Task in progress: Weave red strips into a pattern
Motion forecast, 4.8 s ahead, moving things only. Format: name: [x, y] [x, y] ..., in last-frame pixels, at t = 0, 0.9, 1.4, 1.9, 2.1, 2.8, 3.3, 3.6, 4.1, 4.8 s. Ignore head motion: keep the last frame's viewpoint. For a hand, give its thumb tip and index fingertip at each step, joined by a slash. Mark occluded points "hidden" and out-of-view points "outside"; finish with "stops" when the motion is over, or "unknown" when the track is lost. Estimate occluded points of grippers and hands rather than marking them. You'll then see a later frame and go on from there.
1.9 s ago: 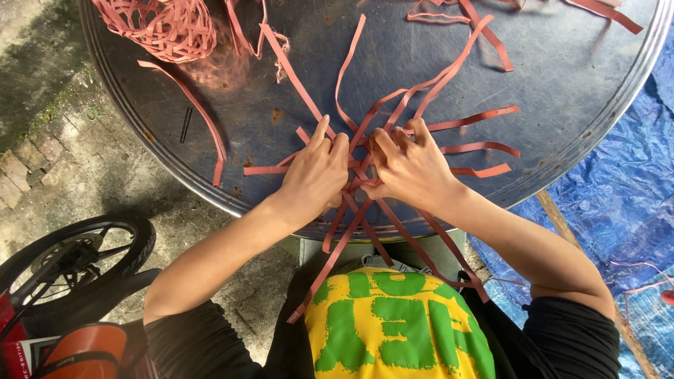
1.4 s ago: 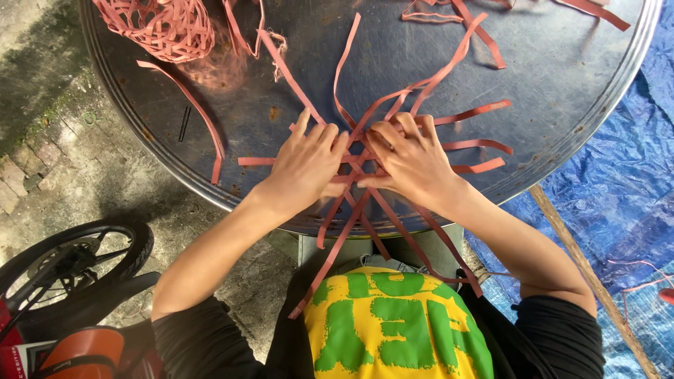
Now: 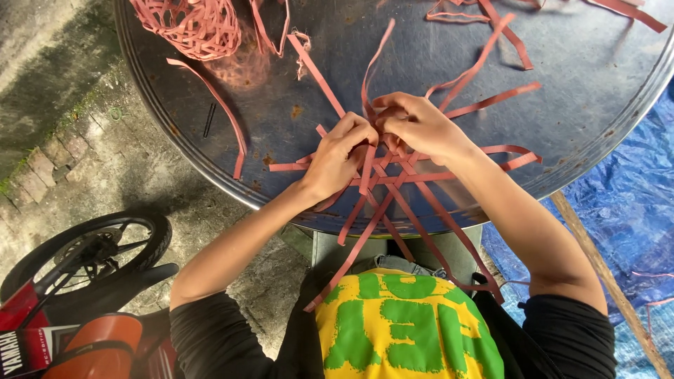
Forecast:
woven red strip lattice: [388, 166] [376, 165] [382, 166] [388, 167] [387, 167] [385, 166] [390, 163] [398, 159] [370, 111] [402, 153]
left hand: [365, 139]/[373, 148] [371, 132]/[369, 123] [373, 168]/[365, 120] [373, 201]/[382, 148] [373, 202]/[389, 141] [374, 192]/[392, 124] [378, 131]/[382, 119] [365, 120]/[364, 113] [276, 89]/[283, 72] [361, 158]/[354, 162]
right hand: [388, 127]/[374, 111] [392, 145]/[388, 132] [392, 195]/[392, 136] [394, 189]/[398, 141] [393, 188]/[398, 146] [394, 181]/[398, 142] [422, 191]/[414, 162] [482, 205]/[478, 160] [567, 210]/[595, 152] [669, 78]/[669, 53]

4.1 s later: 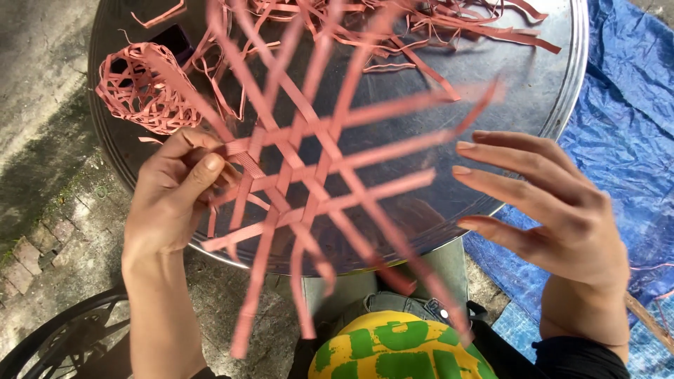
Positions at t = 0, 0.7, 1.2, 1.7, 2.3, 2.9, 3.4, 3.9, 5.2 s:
woven red strip lattice: [295, 171] [351, 195] [361, 214] [363, 196] [359, 187] [358, 189] [352, 187] [321, 181] [321, 181]
red strip: hidden hidden hidden hidden hidden hidden [458, 13] [395, 10] [347, 113]
left hand: [219, 164]/[224, 150] [316, 204]/[314, 208] [362, 260]/[348, 205] [356, 239]/[358, 189] [350, 242]/[350, 194] [348, 243]/[349, 199] [344, 250]/[341, 200] [277, 209]/[243, 171] [295, 182]/[250, 153]
right hand: [460, 225]/[463, 177] [530, 107]/[524, 90] [432, 61]/[421, 50] [505, 40]/[510, 29] [520, 10]/[522, 6] [498, 62]/[502, 51] [455, 14]/[457, 13] [407, 14]/[385, 34] [411, 112]/[398, 130]

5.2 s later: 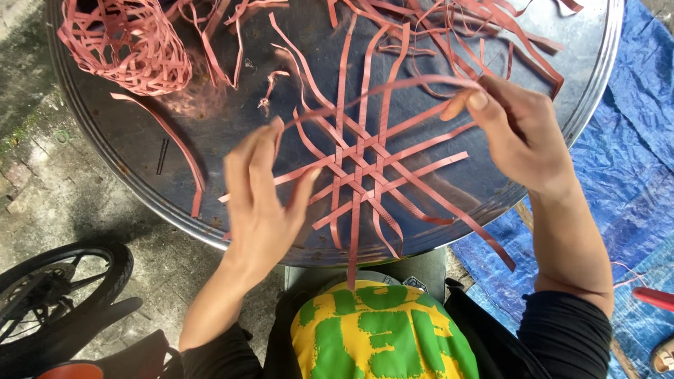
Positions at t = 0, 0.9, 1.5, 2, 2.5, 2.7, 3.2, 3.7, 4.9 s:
woven red strip lattice: [359, 168] [350, 153] [347, 153] [354, 165] [366, 166] [369, 165] [374, 174] [362, 162] [347, 168]
red strip: [390, 86] [447, 88] [408, 42] [445, 58] [440, 27] [458, 34] [356, 116] [377, 114] [355, 126]
left hand: [316, 162]/[270, 124] [340, 109]/[316, 68] [335, 106]/[343, 85] [357, 103]/[358, 95] [369, 125]/[361, 85] [362, 132]/[377, 104] [373, 143]/[398, 147] [343, 120]/[375, 82] [307, 130]/[305, 92]
right hand: [474, 98]/[445, 115] [442, 66]/[465, 107] [421, 68]/[418, 76] [430, 97]/[426, 107] [441, 50]/[438, 61] [452, 42]/[453, 49] [399, 113]/[387, 113] [404, 112]/[417, 112] [356, 169]/[348, 121]

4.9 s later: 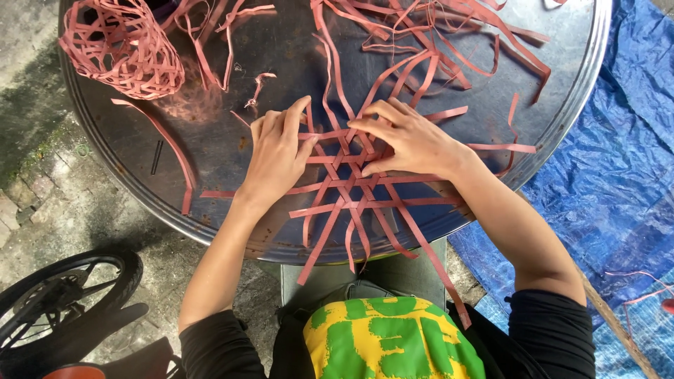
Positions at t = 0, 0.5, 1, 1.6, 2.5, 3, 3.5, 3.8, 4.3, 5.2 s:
woven red strip lattice: [350, 171] [348, 172] [347, 173] [349, 170] [351, 172] [361, 172] [366, 169] stops
red strip: [358, 132] [356, 133] [358, 133] [360, 131] [376, 126] [386, 130] [384, 134] [381, 134] [379, 132] [369, 133]
left hand: [312, 137]/[310, 101] [314, 131]/[318, 106] [314, 145]/[307, 116] [320, 160]/[309, 142] [329, 152]/[301, 126] [323, 133]/[330, 131] [366, 194]/[348, 116] [368, 191]/[349, 125] [370, 187]/[347, 130] [371, 184]/[348, 132]
right hand: [360, 173]/[351, 127] [358, 169]/[344, 130] [359, 169]/[349, 133] [360, 168]/[352, 132] [336, 129]/[336, 122] [342, 124]/[334, 108] [397, 156]/[402, 130] [404, 142]/[405, 136] [395, 136]/[393, 132] [369, 155]/[370, 130]

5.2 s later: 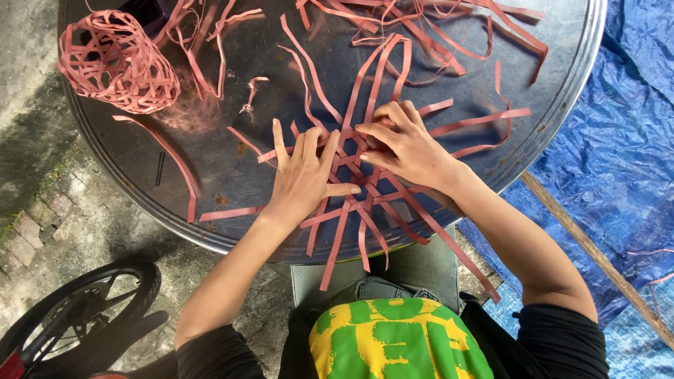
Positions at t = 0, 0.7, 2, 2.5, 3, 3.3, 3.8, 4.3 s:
left hand: [363, 183]/[335, 133] [360, 185]/[332, 142] [356, 214]/[336, 141] [354, 216]/[335, 144] [353, 213]/[335, 145] [351, 211]/[336, 145] [354, 209]/[327, 135] [341, 137]/[344, 110]
right hand: [358, 154]/[357, 130] [358, 157]/[356, 139] [381, 210]/[355, 142] [378, 208]/[354, 141] [375, 205]/[353, 144] [374, 203]/[356, 147] [370, 199]/[355, 136] [363, 116]/[348, 116]

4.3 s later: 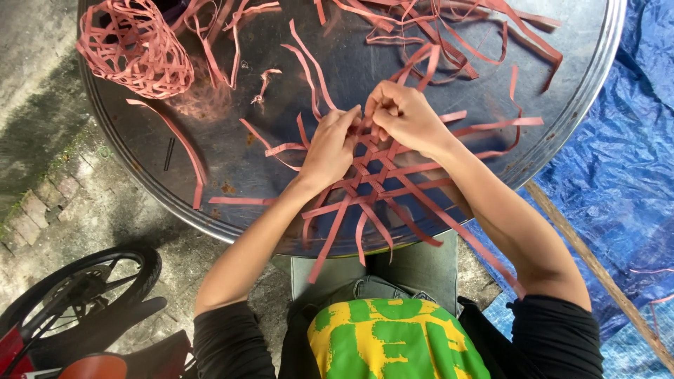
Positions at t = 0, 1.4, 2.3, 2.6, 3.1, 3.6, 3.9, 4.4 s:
woven red strip lattice: [369, 172] [379, 172] [366, 174] [369, 173] [370, 174] [371, 170] [323, 170] [348, 173]
left hand: [355, 136]/[360, 110] [352, 148]/[367, 152] [343, 158]/[342, 118] [371, 197]/[352, 142] [370, 193]/[352, 144] [362, 198]/[344, 147] [325, 188]/[282, 156] [351, 180]/[323, 149]
right hand: [378, 117]/[364, 116] [358, 122]/[350, 113] [376, 154]/[371, 129] [375, 165]/[372, 141] [376, 164]/[374, 145] [389, 162]/[381, 129] [410, 147]/[403, 113] [362, 205]/[357, 175]

